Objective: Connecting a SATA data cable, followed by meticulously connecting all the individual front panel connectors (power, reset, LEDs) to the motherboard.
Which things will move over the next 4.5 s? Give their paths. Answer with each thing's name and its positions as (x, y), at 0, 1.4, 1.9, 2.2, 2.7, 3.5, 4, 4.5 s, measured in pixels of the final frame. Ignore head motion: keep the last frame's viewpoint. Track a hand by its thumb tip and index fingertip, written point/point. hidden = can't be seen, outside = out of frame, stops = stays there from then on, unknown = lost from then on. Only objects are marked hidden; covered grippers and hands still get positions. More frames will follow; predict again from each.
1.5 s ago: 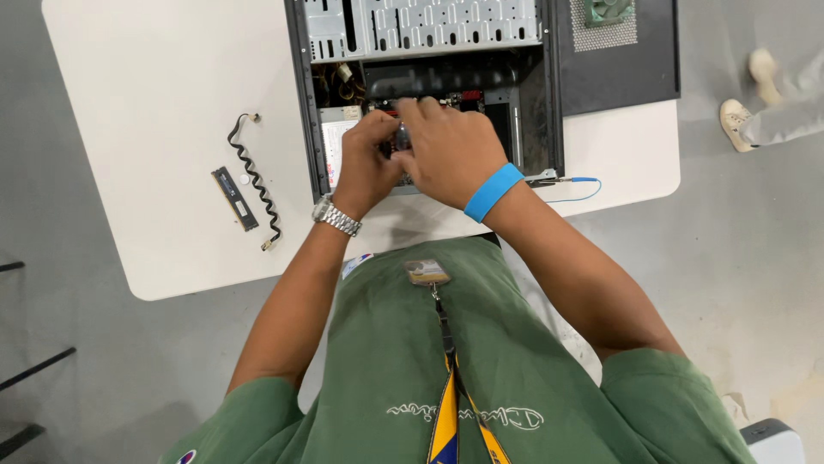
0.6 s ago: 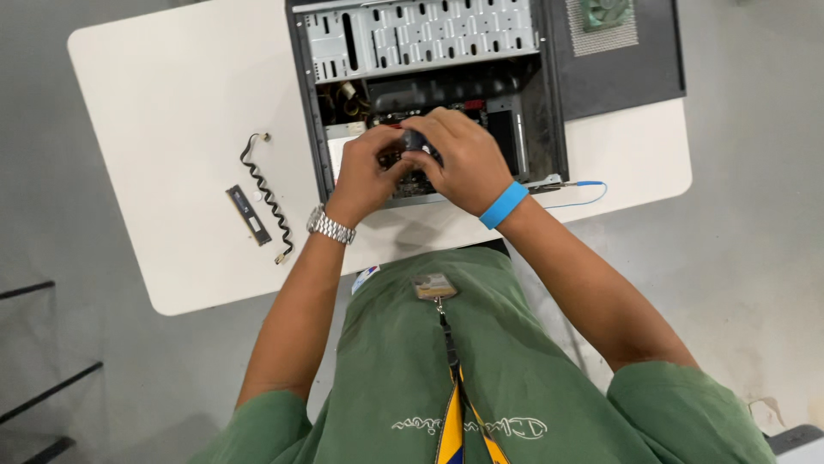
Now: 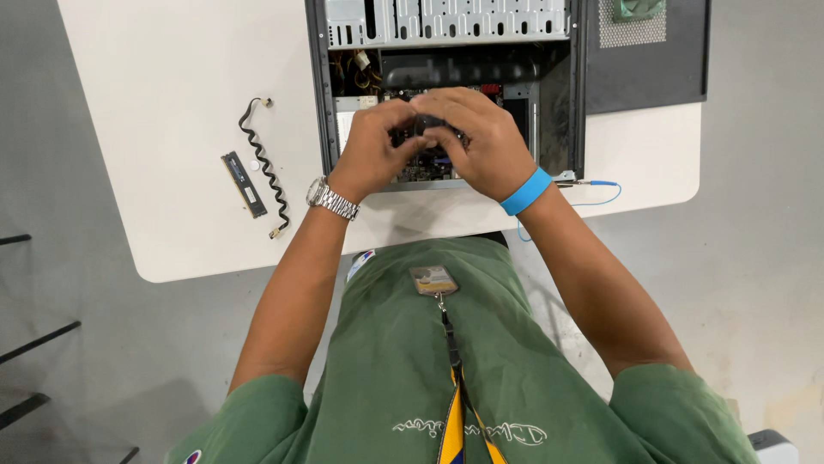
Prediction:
black-handled screwdriver: (424, 125) (436, 133) (428, 124) (431, 131) (441, 130) (520, 138) (509, 147) (489, 141)
left hand: (434, 138)/(428, 124) (435, 143)/(429, 94) (422, 141)/(407, 73) (431, 142)/(413, 80) (440, 155)/(420, 88) (438, 195)/(425, 182) (436, 196)/(424, 184) (447, 197)/(419, 191)
right hand: (430, 126)/(417, 104) (421, 142)/(419, 113) (402, 136)/(420, 111) (425, 140)/(415, 106) (433, 136)/(433, 99) (532, 139)/(554, 105) (511, 147)/(537, 112) (471, 133)/(485, 98)

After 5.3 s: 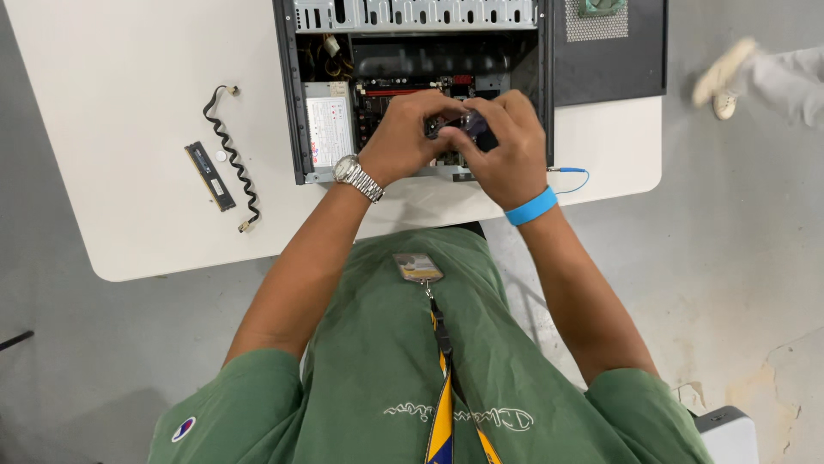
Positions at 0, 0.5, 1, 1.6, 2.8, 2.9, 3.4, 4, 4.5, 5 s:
black-handled screwdriver: (461, 124) (467, 117) (456, 116) (452, 119) (447, 118) (445, 115) (461, 123) (446, 115) stops
left hand: (465, 129)/(468, 109) (468, 127)/(466, 81) (458, 131)/(459, 79) (455, 136)/(455, 60) (464, 140)/(466, 83) (455, 139)/(461, 64) (457, 136)/(470, 72) (445, 131)/(465, 52) (457, 132)/(464, 62) (443, 118)/(444, 43)
right hand: (447, 125)/(468, 100) (456, 120)/(477, 74) (444, 124)/(461, 80) (457, 126)/(460, 80) (435, 135)/(449, 83) (451, 118)/(445, 88) (446, 126)/(478, 111) (442, 124)/(451, 103) (457, 125)/(445, 101) (431, 119)/(463, 115)

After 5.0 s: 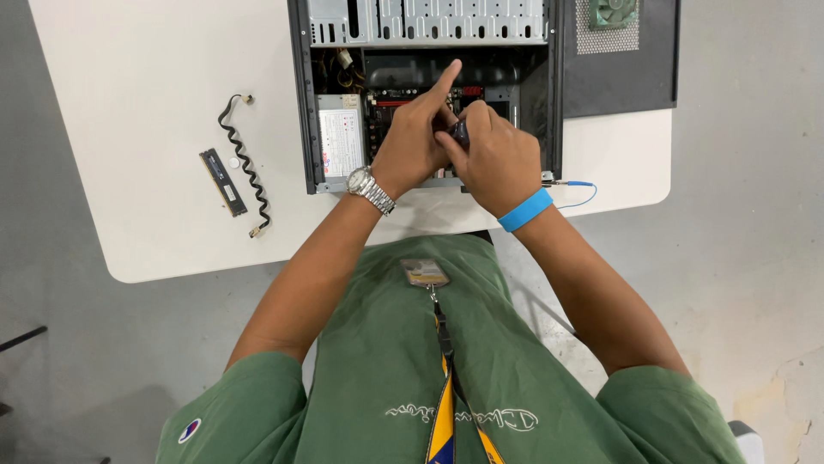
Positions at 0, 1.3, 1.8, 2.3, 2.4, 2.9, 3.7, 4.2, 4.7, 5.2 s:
black-handled screwdriver: (457, 130) (463, 96) (440, 95) (440, 92) (436, 95) (418, 91) (410, 72) (400, 97) stops
left hand: (454, 134)/(456, 63) (462, 180)/(416, 154) (462, 183)/(416, 161) (461, 183)/(416, 162) (462, 183)/(417, 163) (461, 183)/(418, 176) (422, 89)/(414, 62) (425, 112)/(430, 73) (423, 118)/(413, 31) (423, 113)/(406, 35)
right hand: (442, 136)/(473, 132) (465, 87)/(492, 80) (435, 83)/(457, 77) (439, 80)/(461, 73) (435, 87)/(455, 75) (406, 89)/(402, 70) (412, 80)/(407, 11) (408, 106)/(386, 74) (428, 112)/(413, 92) (420, 108)/(410, 70)

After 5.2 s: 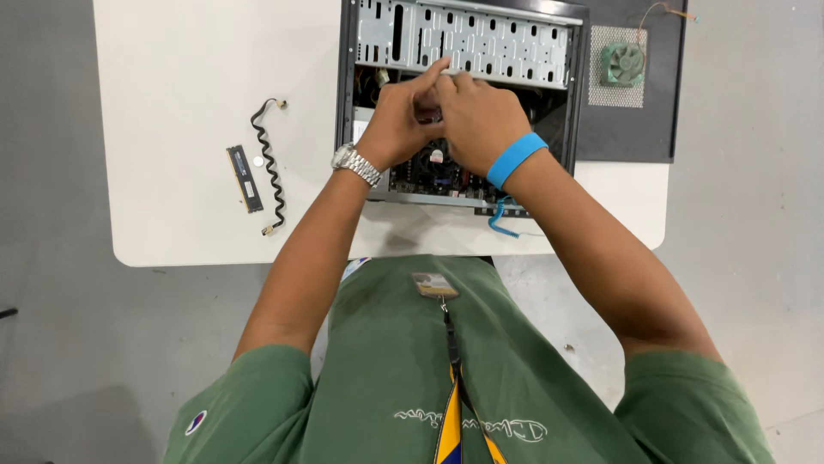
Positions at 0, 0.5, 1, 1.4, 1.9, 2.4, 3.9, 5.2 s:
black-handled screwdriver: (435, 113) (438, 112) (431, 108) (445, 105) (444, 100) (432, 87) (441, 97) (435, 98)
left hand: (452, 127)/(447, 55) (451, 124)/(456, 61) (425, 113)/(440, 95) (455, 115)/(450, 93) (439, 107)/(446, 94) (445, 97)/(444, 81) (452, 122)/(442, 89) (452, 104)/(437, 91)
right hand: (450, 123)/(445, 87) (454, 114)/(457, 83) (426, 110)/(442, 77) (444, 90)/(484, 89) (441, 106)/(444, 47) (420, 97)/(456, 84) (439, 94)/(437, 67) (423, 85)/(429, 59)

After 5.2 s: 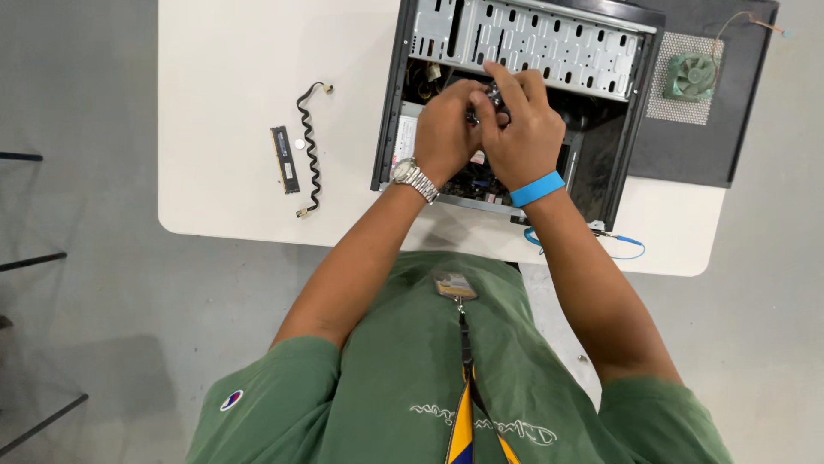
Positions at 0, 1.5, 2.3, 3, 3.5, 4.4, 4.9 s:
black-handled screwdriver: (485, 103) (514, 226) (486, 229) (506, 218) hidden hidden hidden
black RAM stick: (285, 160) (285, 160) (285, 160) (260, 87) (435, 190) (496, 143) (525, 169)
left hand: (503, 112)/(489, 96) (391, 141)/(356, 129) (290, 143)/(272, 139) (294, 124)/(274, 119) (461, 194)/(454, 192) (454, 214)/(460, 200) (454, 213)/(458, 201)
right hand: (478, 90)/(488, 65) (551, 255)/(556, 243) (489, 234)/(492, 239) (475, 264)/(466, 260) (447, 189)/(449, 178) (507, 137)/(502, 131) (539, 175)/(537, 174)

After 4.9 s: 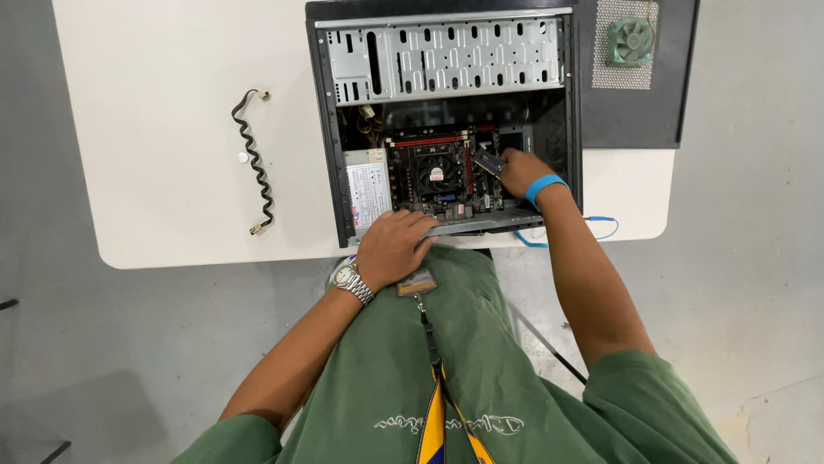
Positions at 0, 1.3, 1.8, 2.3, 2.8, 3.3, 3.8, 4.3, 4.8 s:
black RAM stick: (491, 164) (419, 136) (418, 138) (418, 138) (419, 138) (423, 137) stops
right hand: (505, 169)/(503, 166) (433, 138)/(425, 137) (432, 138)/(425, 136) (433, 139)/(426, 138) (434, 141)/(426, 138) (462, 141)/(453, 136) (466, 135)/(458, 128) stops

